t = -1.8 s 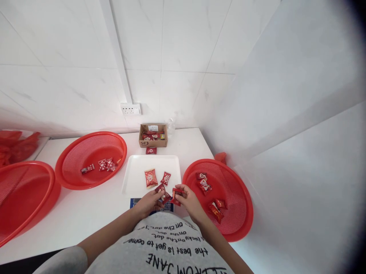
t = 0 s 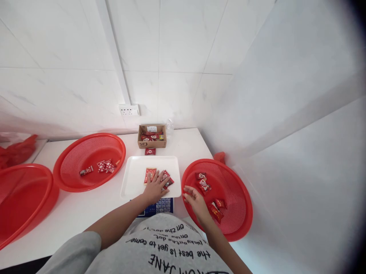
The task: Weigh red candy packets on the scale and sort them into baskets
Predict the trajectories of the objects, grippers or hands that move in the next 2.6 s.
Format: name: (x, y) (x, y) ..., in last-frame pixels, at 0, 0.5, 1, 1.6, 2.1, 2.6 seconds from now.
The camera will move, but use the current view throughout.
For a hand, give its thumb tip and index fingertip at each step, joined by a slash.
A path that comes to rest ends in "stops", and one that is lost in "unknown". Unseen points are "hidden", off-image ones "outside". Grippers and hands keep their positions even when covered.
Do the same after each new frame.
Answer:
orange-red candy packet: (150, 174) (140, 172) (147, 168) (145, 168) (151, 167) (151, 167)
red candy packet with white lettering: (165, 175) (151, 168) (153, 170) (154, 172) (154, 175) (154, 175)
small dark red candy packet: (169, 182) (164, 178) (164, 179) (157, 188) (147, 181) (147, 181)
left hand: (167, 190)/(169, 177) (159, 181)/(155, 169) (163, 182)/(165, 174) (159, 182)/(154, 168) (141, 172)/(140, 162) (95, 185)/(97, 180)
right hand: (185, 194)/(184, 188) (187, 194)/(186, 188) (184, 193)/(183, 188) (180, 202)/(185, 188) (182, 204)/(186, 189) (183, 203)/(187, 190)

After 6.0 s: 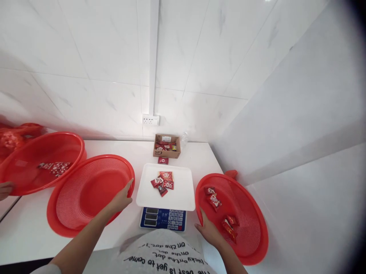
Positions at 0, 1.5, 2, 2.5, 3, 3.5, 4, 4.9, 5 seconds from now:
orange-red candy packet: (166, 176) (166, 176) (166, 176) (166, 176) (166, 176) (171, 176) (158, 176) (121, 195) (121, 195)
red candy packet with white lettering: (168, 184) (168, 184) (168, 184) (168, 184) (168, 184) (172, 184) (159, 179) (145, 186) (142, 188)
small dark red candy packet: (162, 190) (155, 182) (146, 182) (128, 179) stops
small dark red and white candy packet: (157, 182) hidden (142, 177) (125, 177) (121, 207) stops
large red plastic basket: (91, 195) (101, 199) stops
left hand: (131, 199)/(133, 180) (159, 183)/(160, 177) (150, 177)/(149, 174) (134, 175)/(133, 174) (161, 182)/(159, 171) (177, 187)/(175, 178) (166, 178)/(164, 178) (142, 180)/(135, 172) (149, 182)/(142, 174)

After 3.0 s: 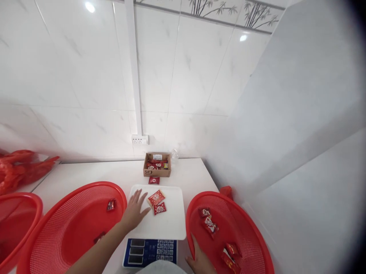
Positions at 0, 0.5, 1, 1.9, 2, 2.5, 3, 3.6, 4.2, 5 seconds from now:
orange-red candy packet: (156, 198) (160, 199) (145, 199) (101, 224) stops
red candy packet with white lettering: (160, 208) (163, 207) (148, 202) (131, 212) (127, 214) (116, 221) stops
large red packet with white picture: (210, 225) (210, 225) (210, 225) (210, 225) (210, 225) (201, 219) (210, 220) (173, 224) (171, 230) (167, 230)
left hand: (148, 206)/(147, 193) (166, 210)/(165, 200) (153, 201)/(151, 200) (126, 205)/(120, 196) (133, 207)/(128, 198) (148, 226)/(146, 212) (165, 231)/(165, 220) (176, 222)/(177, 218) (168, 226)/(170, 225) (168, 242)/(172, 235)

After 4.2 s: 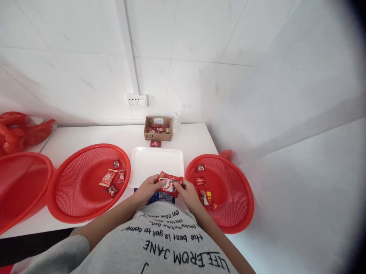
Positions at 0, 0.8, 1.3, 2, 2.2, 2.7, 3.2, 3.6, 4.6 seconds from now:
large red packet with white picture: (170, 183) (166, 184) (164, 184) (167, 189) (165, 186) (166, 185) (171, 179) (151, 163) (151, 163)
left hand: (168, 181)/(169, 180) (167, 193)/(171, 188) (163, 180)/(167, 179) (169, 186)/(169, 184) (167, 182)/(166, 180) (167, 181)/(167, 180) (170, 188)/(173, 190) (157, 175)/(157, 179) (161, 181)/(159, 182)
right hand: (173, 182)/(172, 184) (174, 183)/(173, 185) (170, 186)/(173, 191) (169, 185)/(166, 184) (167, 188)/(164, 185) (168, 189)/(166, 191) (171, 184)/(169, 185) (194, 181)/(194, 177) (196, 171)/(197, 164)

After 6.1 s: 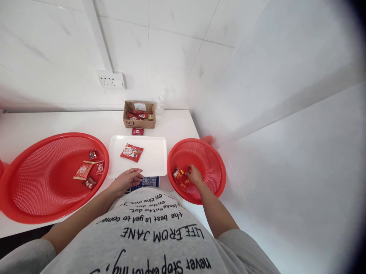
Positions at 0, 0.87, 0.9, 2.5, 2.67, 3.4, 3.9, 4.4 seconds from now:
small red packet with white logo: hidden (155, 167) (154, 168) (146, 157) stops
narrow red candy packet: hidden (148, 167) (146, 167) (133, 162) (135, 162) (134, 165) stops
tiny orange-red candy: hidden hidden hidden hidden hidden hidden (186, 171) (162, 171)
left hand: (143, 171)/(142, 172) (152, 168)/(155, 169) (151, 167)/(154, 169) (133, 165)/(131, 152) (136, 165)/(135, 152) (133, 173)/(135, 167) (134, 174)/(137, 169) (138, 175)/(141, 172)
right hand: (186, 172)/(187, 167) (150, 171)/(155, 163) (149, 172)/(154, 163) unknown

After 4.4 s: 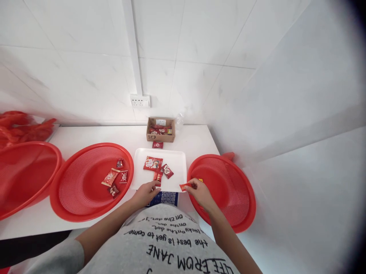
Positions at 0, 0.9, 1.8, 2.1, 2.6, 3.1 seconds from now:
tiny orange-red candy: (185, 186) (164, 191) (149, 176) hidden hidden hidden
left hand: (160, 189)/(162, 186) (167, 192)/(164, 195) (149, 175)/(148, 176) (157, 178)/(155, 166) (167, 175)/(167, 162) (160, 171)/(159, 159)
right hand: (185, 186)/(187, 188) (165, 191)/(168, 191) (167, 187)/(163, 176) (169, 186)/(167, 175) (177, 191)/(175, 182) (184, 196)/(185, 185)

